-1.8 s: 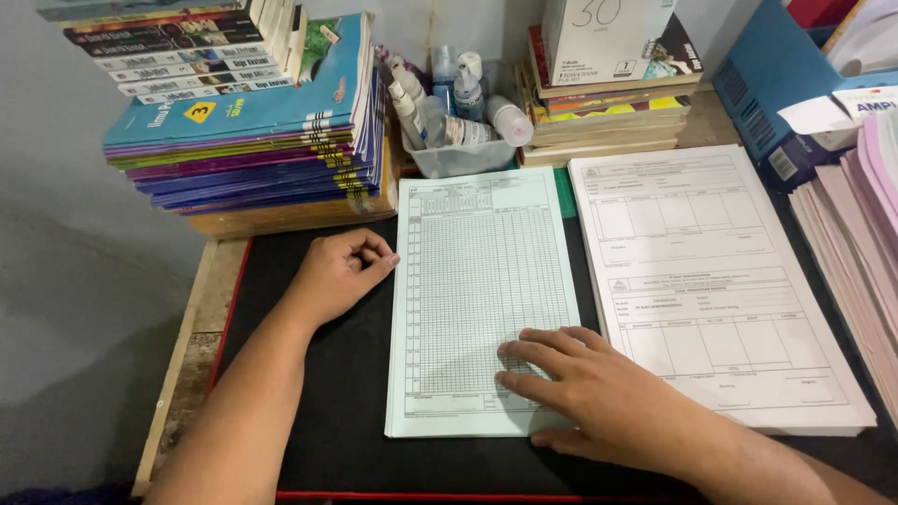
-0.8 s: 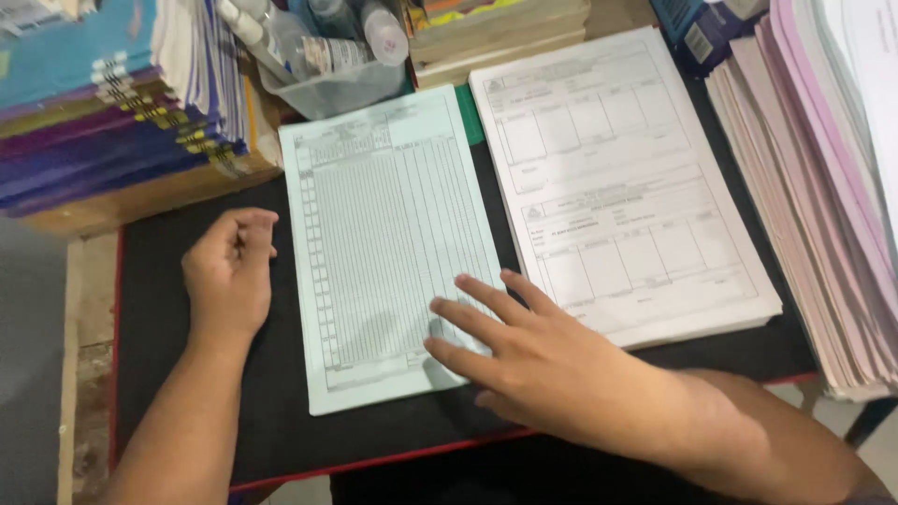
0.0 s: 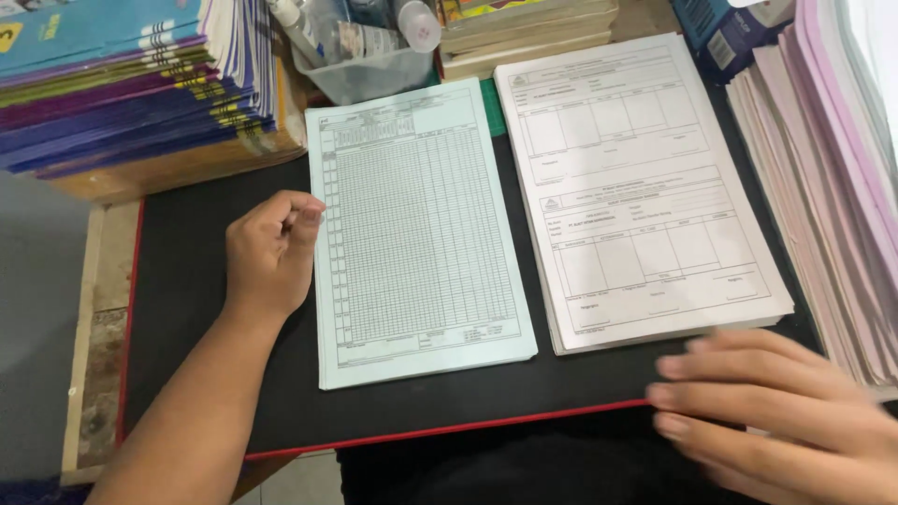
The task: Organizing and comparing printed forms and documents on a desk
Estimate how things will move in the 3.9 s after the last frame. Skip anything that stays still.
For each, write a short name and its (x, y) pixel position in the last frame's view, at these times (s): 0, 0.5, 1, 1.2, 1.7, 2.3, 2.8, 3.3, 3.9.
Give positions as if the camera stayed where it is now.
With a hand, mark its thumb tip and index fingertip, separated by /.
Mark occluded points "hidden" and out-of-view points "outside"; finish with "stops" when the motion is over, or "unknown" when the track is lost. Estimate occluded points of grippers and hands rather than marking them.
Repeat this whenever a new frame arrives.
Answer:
white sheet with boxed grids: (890, 56) outside outside outside outside (645, 179) (634, 167) (632, 165) (629, 161)
left hand: (311, 210)/(323, 217) (292, 164)/(311, 210) (269, 164)/(317, 198) (267, 162)/(316, 196) (279, 161)/(321, 193) (297, 168)/(326, 199) (320, 186)/(333, 201) (337, 194)/(336, 211) (337, 194)/(337, 210)
right hand: (693, 447)/(669, 423) (875, 358)/(860, 354) unknown

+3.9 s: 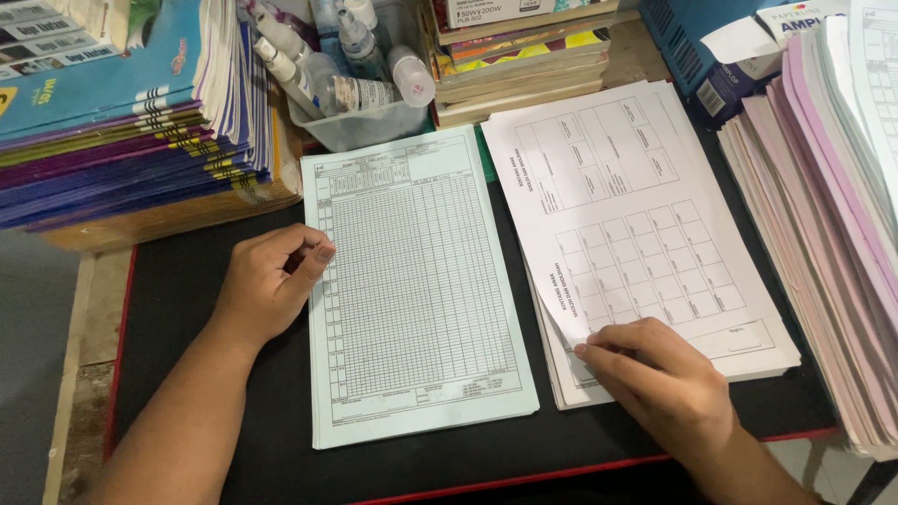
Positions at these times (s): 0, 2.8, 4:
green grid form: (880, 98) hidden (401, 290)
left hand: (330, 248)/(330, 261) (311, 277)/(352, 248) (333, 250)/(304, 219)

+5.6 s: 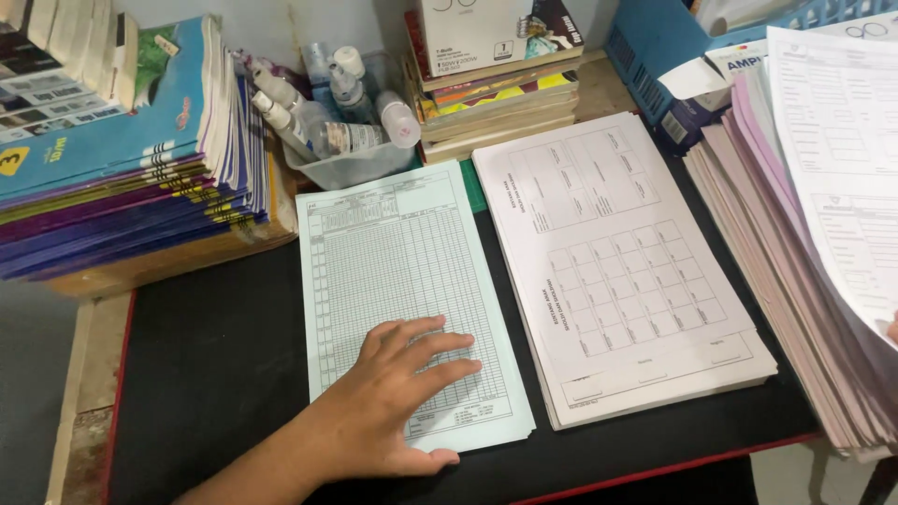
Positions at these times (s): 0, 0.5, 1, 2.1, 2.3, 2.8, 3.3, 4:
white docket form: hidden hidden (691, 292) (459, 335) (450, 326) (470, 305) (599, 304) (625, 253)
green grid form: hidden hidden hidden (341, 294) (330, 283) (304, 267) (397, 320) (401, 311)
left hand: (453, 465)/(478, 371) (448, 481)/(473, 375) (414, 419)/(422, 334) (382, 328)/(386, 307) (383, 343)/(381, 317) (378, 382)/(365, 343) (349, 316)/(337, 280) (337, 308)/(293, 286)

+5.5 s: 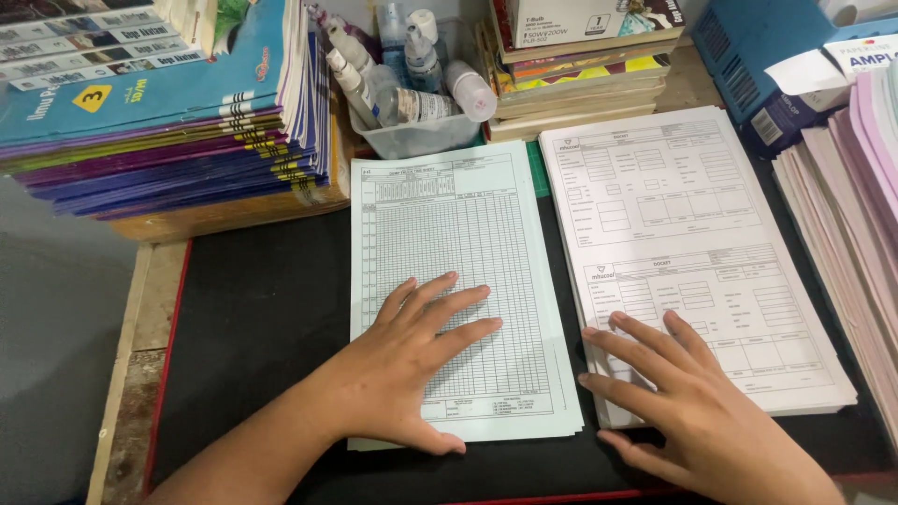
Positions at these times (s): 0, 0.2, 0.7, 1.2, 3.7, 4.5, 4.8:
green grid form: (456, 297) (456, 297) (453, 298) (454, 307) (537, 289) stops
white lined table form: hidden hidden hidden hidden outside (633, 290) (561, 282)
left hand: (458, 461)/(498, 324) (465, 463)/(510, 334) (451, 333)/(392, 234) (439, 316)/(378, 236) (472, 388)/(473, 299) (657, 309)/(639, 289) (582, 294)/(580, 284)
right hand: (601, 438)/(580, 384) (609, 451)/(586, 372) (552, 444)/(551, 361) (524, 463)/(534, 349) outside (678, 499)/(687, 504) (730, 456)/(746, 397)

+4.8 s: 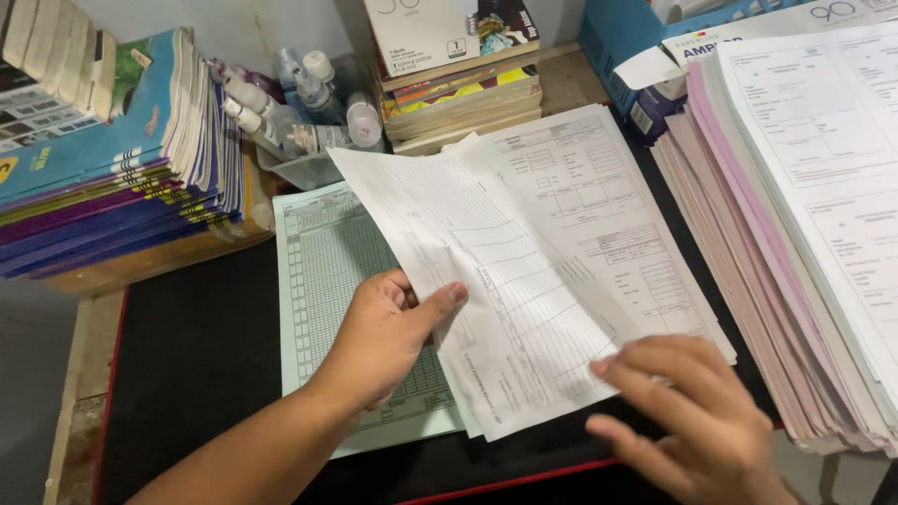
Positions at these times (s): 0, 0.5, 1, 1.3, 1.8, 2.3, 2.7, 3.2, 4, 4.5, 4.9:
white lined table form: (484, 281) (493, 296) (474, 296) (477, 296) (577, 247) (582, 259) (573, 258) (565, 261) stops
green grid form: hidden (398, 316) (380, 308) (374, 301) (366, 310) (369, 306) (373, 300) stops
left hand: (461, 290)/(467, 281) (441, 312)/(429, 285) (426, 330)/(398, 275) (411, 314)/(390, 263) (313, 292)/(294, 255) (315, 303)/(226, 249) (428, 461)/(440, 339) (435, 458)/(447, 340) (461, 446)/(467, 354) (496, 446)/(488, 335) (523, 418)/(500, 305)
right hand: (586, 421)/(596, 365) (606, 356)/(611, 302) (607, 415)/(575, 368) (605, 404)/(589, 387) (715, 348)/(697, 358) (701, 348)/(691, 358) (720, 353)/(695, 347) (702, 352)/(666, 358) (649, 345)/(662, 276) (626, 336)/(635, 266) (624, 336)/(631, 266)

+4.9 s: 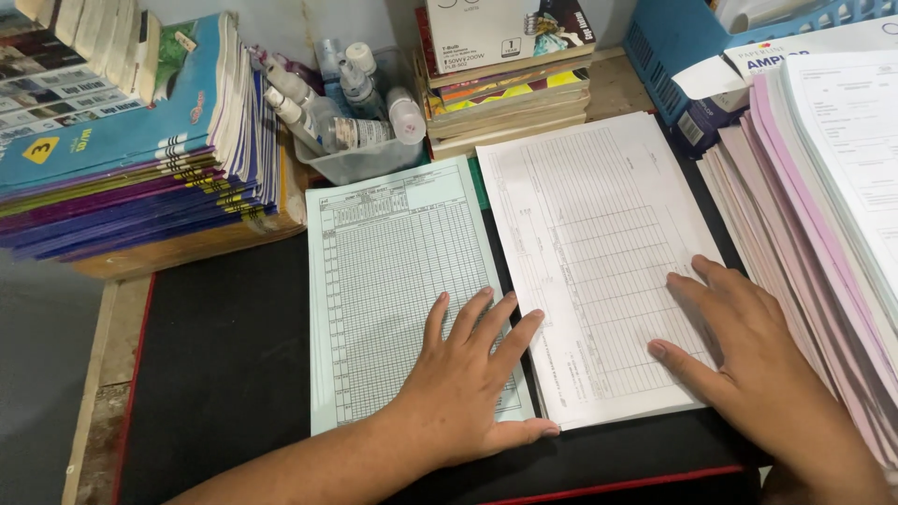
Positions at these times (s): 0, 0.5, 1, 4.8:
white lined table form: (600, 269) (599, 267) (602, 268) (553, 334)
left hand: (556, 433)/(535, 316) (569, 439)/(526, 289) (535, 443)/(524, 303) (507, 435)/(509, 320)

